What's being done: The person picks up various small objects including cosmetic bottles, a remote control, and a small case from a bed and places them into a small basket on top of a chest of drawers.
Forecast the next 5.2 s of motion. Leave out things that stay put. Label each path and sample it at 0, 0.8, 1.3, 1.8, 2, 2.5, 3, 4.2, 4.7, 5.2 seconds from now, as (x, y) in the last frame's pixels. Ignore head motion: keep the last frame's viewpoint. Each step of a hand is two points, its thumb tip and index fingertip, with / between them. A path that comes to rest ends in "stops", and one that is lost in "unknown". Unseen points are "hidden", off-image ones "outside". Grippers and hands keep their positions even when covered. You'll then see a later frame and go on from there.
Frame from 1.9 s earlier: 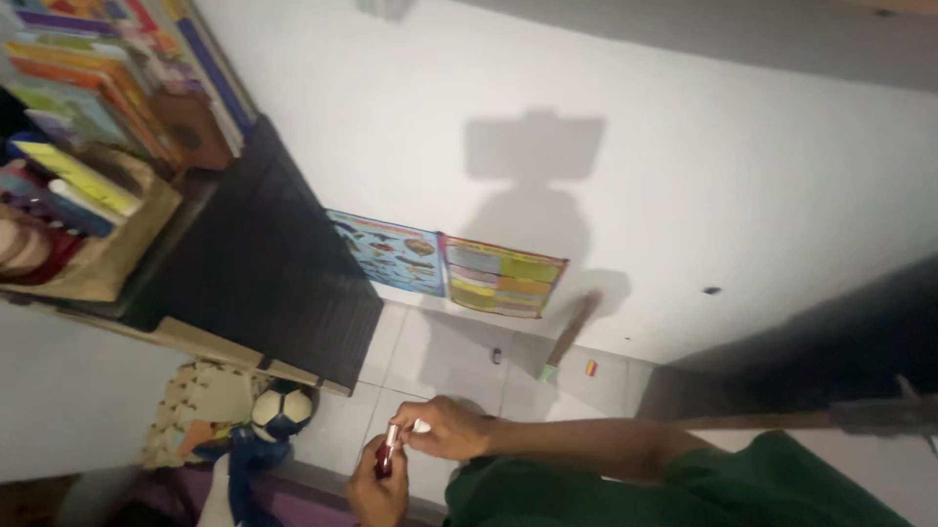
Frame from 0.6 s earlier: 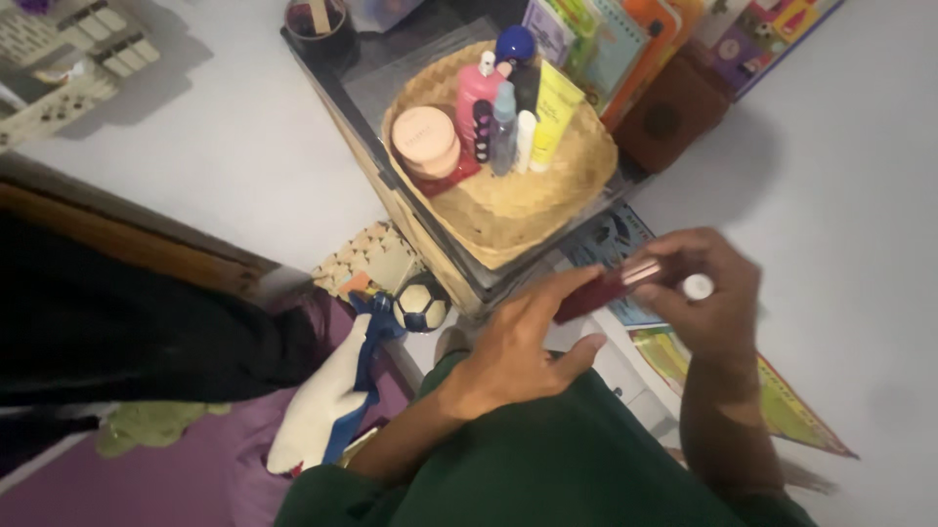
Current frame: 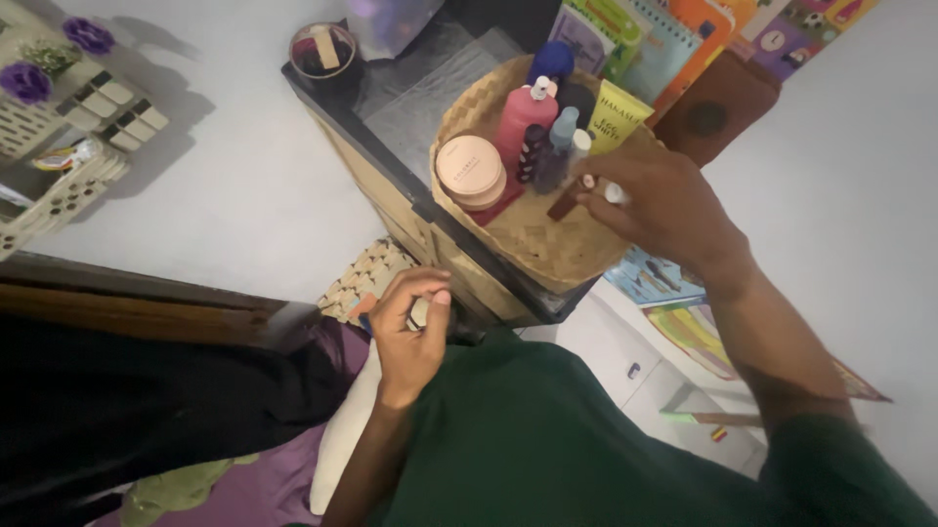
dark red lip gloss with metallic cap: (570, 198) (546, 193) stops
pink lip tint with white cap: (616, 193) (627, 178) (615, 198) (612, 203) (587, 211) (579, 203) (571, 206) (570, 198) (589, 186) (589, 186)
left hand: (446, 293)/(444, 285) (426, 296)/(426, 292) (441, 292)/(440, 290) (434, 295)/(436, 293) (439, 295)/(440, 293) (439, 298)/(440, 297) (434, 298)/(435, 298) (437, 296)/(436, 297) (450, 295)/(449, 295) (474, 292)/(474, 295)
right hand: (589, 200)/(580, 171) (623, 201)/(612, 162) (614, 210)/(611, 179) (614, 219)/(606, 196) (595, 223)/(588, 203) (583, 213)/(576, 203) (576, 209)/(577, 203) (570, 202)/(579, 194) (604, 210)/(611, 199) (600, 237)/(591, 223)

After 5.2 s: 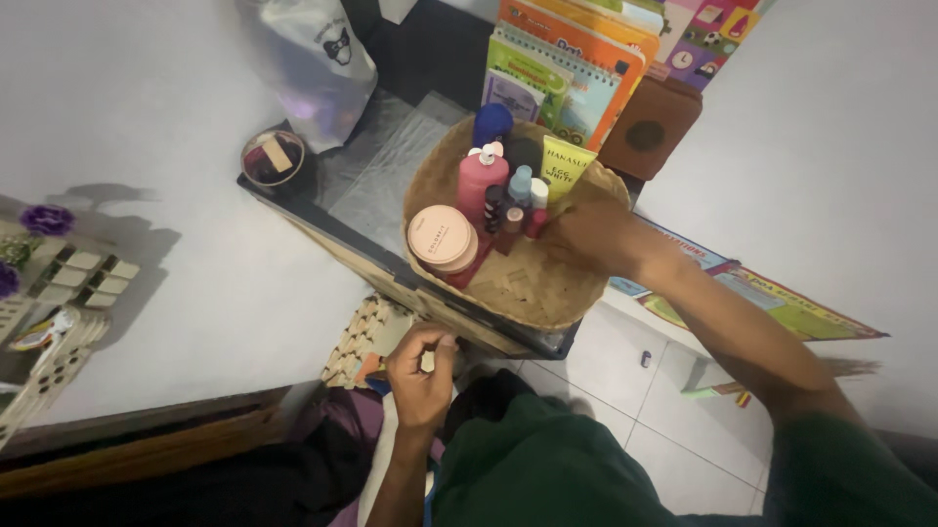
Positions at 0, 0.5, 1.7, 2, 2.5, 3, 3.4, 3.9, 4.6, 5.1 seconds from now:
left hand: (448, 336)/(449, 338) (487, 353)/(488, 354) outside outside outside outside outside outside outside outside
right hand: (553, 252)/(543, 241) (658, 246)/(650, 219) outside outside outside outside outside outside outside outside

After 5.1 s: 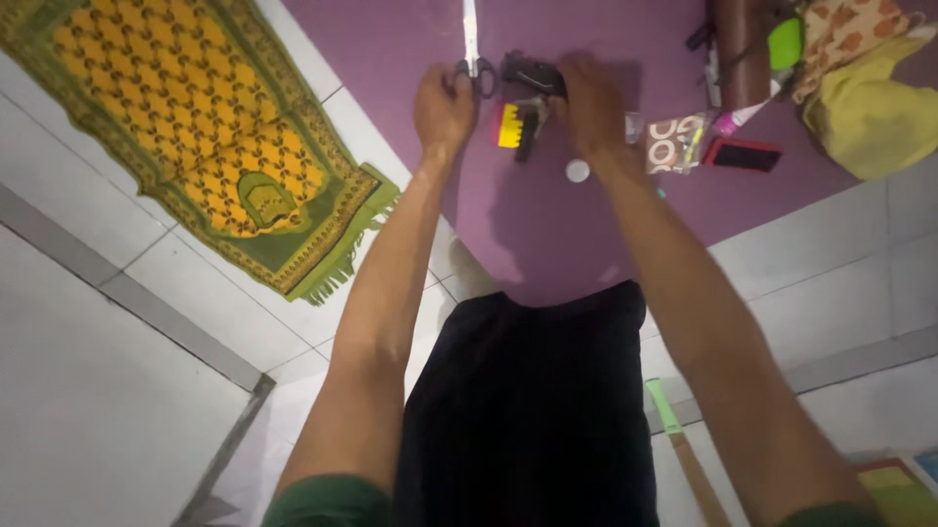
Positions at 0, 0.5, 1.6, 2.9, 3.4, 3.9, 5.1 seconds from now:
long black remote-like device: (539, 76) (625, 200) (656, 228) (569, 154) (569, 154) (569, 154) hidden
small clear bottle with pink cap: (633, 129) (633, 129) (581, 164) (523, 179) (538, 280) (731, 413) outside
black cosmetic tube: (525, 136) (525, 136) (525, 136) (535, 107) (638, 250) outside outside
left hand: (467, 78)/(459, 77) (447, 105)/(415, 97) (545, 165)/(529, 164) (493, 200)/(488, 186) (502, 259)/(492, 253) (587, 254)/(592, 238) outside
right hand: (559, 100)/(561, 78) (616, 219)/(609, 206) (646, 242)/(638, 236) (528, 137)/(532, 78) (608, 290)/(633, 201) outside outside

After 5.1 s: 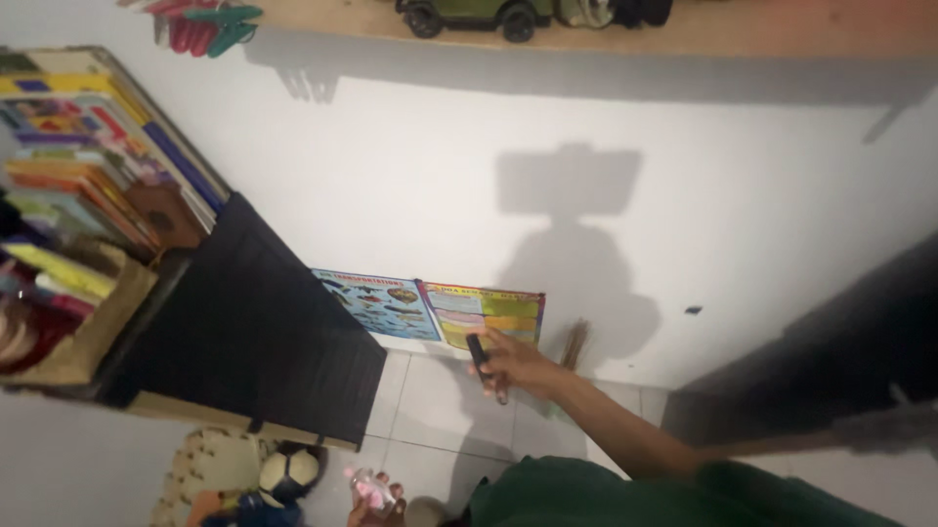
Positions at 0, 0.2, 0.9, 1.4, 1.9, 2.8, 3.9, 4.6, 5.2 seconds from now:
small clear bottle with pink cap: (369, 489) (347, 457) (281, 484) (150, 464) outside outside (18, 404) (19, 359) (10, 356)
black cosmetic tube: (479, 360) (421, 357) (342, 370) (204, 289) (94, 316) (95, 349) (58, 330) stops
left hand: (359, 485)/(365, 452) (330, 467)/(352, 424) (267, 492)/(288, 464) (146, 478)/(149, 452) outside outside (36, 424)/(28, 393) (77, 396)/(63, 376) (42, 380)/(20, 366)
right hand: (485, 368)/(471, 335) (426, 367)/(418, 330) (336, 370)/(340, 346) (203, 288)/(198, 264) (96, 317)/(93, 296) (100, 353)/(102, 338) outside (29, 368)/(30, 328) (14, 363)/(24, 320)

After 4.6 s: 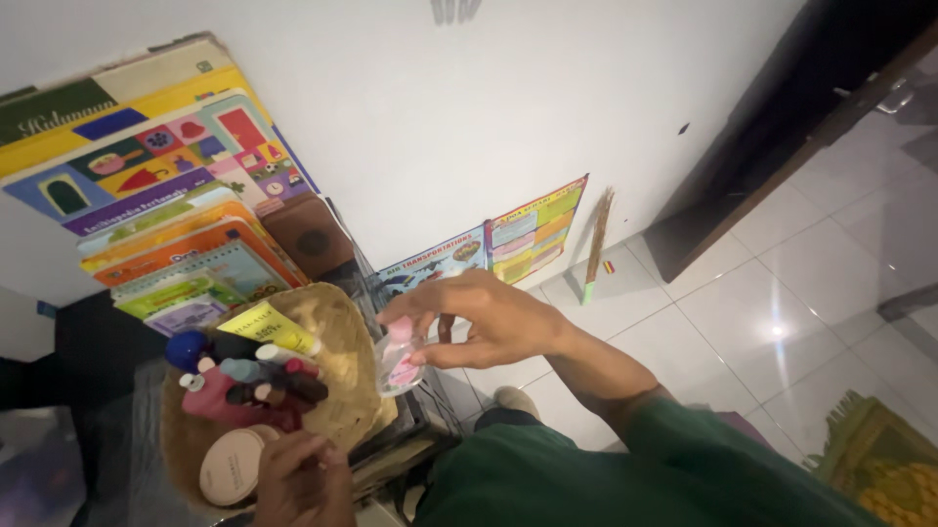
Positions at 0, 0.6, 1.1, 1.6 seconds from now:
small clear bottle with pink cap: (399, 356) (394, 352) (561, 247) (793, 195)
left hand: (337, 457)/(314, 442) (288, 465)/(257, 462) (423, 387)/(418, 359) (662, 234)/(668, 217)
right hand: (416, 358)/(385, 315) (411, 353)/(375, 309) (562, 260)/(547, 214) (795, 196)/(800, 154)

